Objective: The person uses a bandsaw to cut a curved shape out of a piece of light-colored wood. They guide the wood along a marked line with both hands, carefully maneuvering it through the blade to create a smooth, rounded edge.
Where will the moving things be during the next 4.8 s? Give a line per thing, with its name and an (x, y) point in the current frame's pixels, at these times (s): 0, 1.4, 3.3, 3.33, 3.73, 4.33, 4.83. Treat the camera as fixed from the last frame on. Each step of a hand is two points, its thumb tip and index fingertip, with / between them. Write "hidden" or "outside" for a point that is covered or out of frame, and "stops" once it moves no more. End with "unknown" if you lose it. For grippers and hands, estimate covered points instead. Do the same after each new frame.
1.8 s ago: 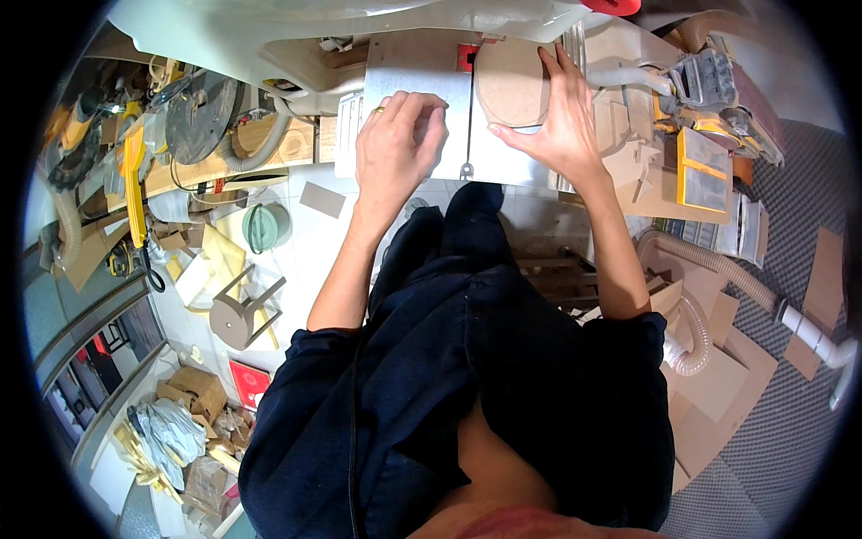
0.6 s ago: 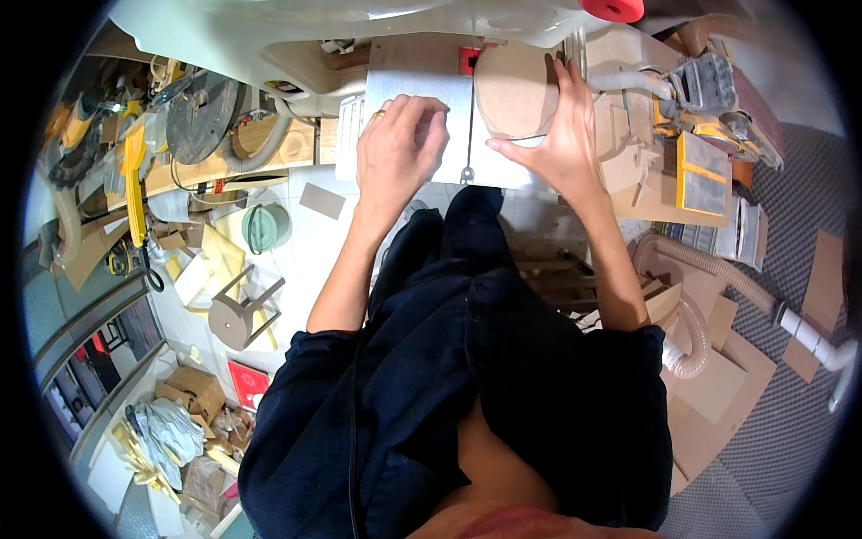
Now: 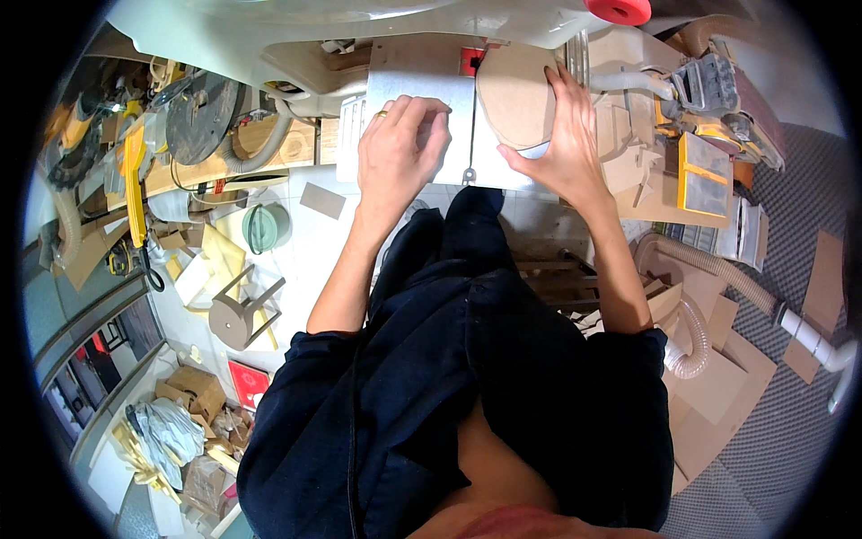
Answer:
right hand: (497, 149)/(552, 68) (505, 138)/(555, 71) (501, 131)/(554, 66) (501, 131)/(554, 66) (506, 137)/(555, 68) stops

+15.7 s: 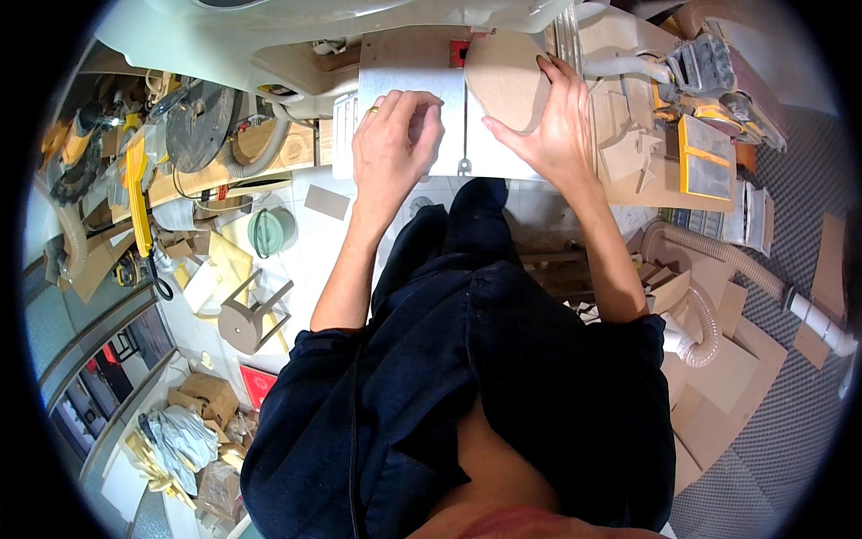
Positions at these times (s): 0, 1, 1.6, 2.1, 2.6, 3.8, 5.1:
right hand: (486, 123)/(546, 60) (486, 119)/(547, 56) (492, 125)/(547, 63) (500, 142)/(544, 72) (498, 129)/(543, 58) (503, 116)/(543, 50) (508, 114)/(542, 47)

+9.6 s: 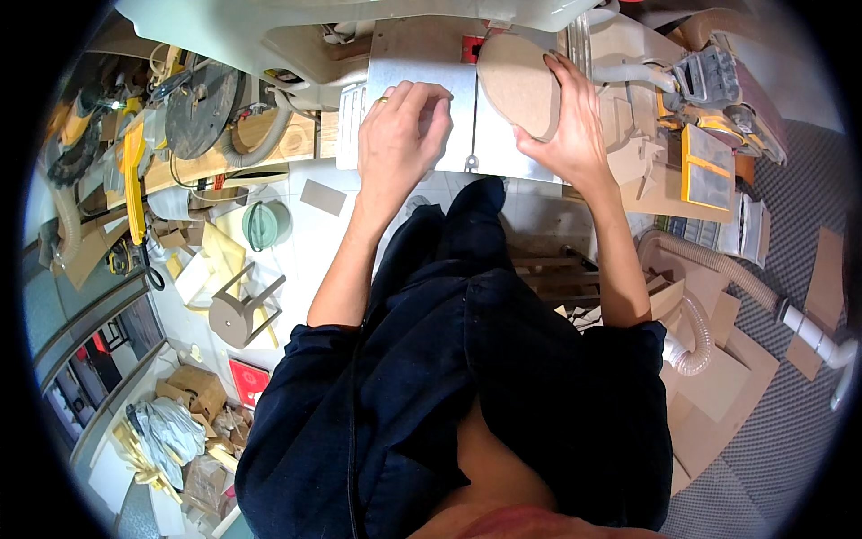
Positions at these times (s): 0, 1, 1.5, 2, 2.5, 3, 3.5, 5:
left hand: (444, 109)/(442, 103) (443, 107)/(442, 102) (443, 108)/(442, 103) (443, 107)/(442, 102) (443, 108)/(443, 102) (444, 107)/(441, 101) (444, 109)/(441, 103) (462, 124)/(462, 100)

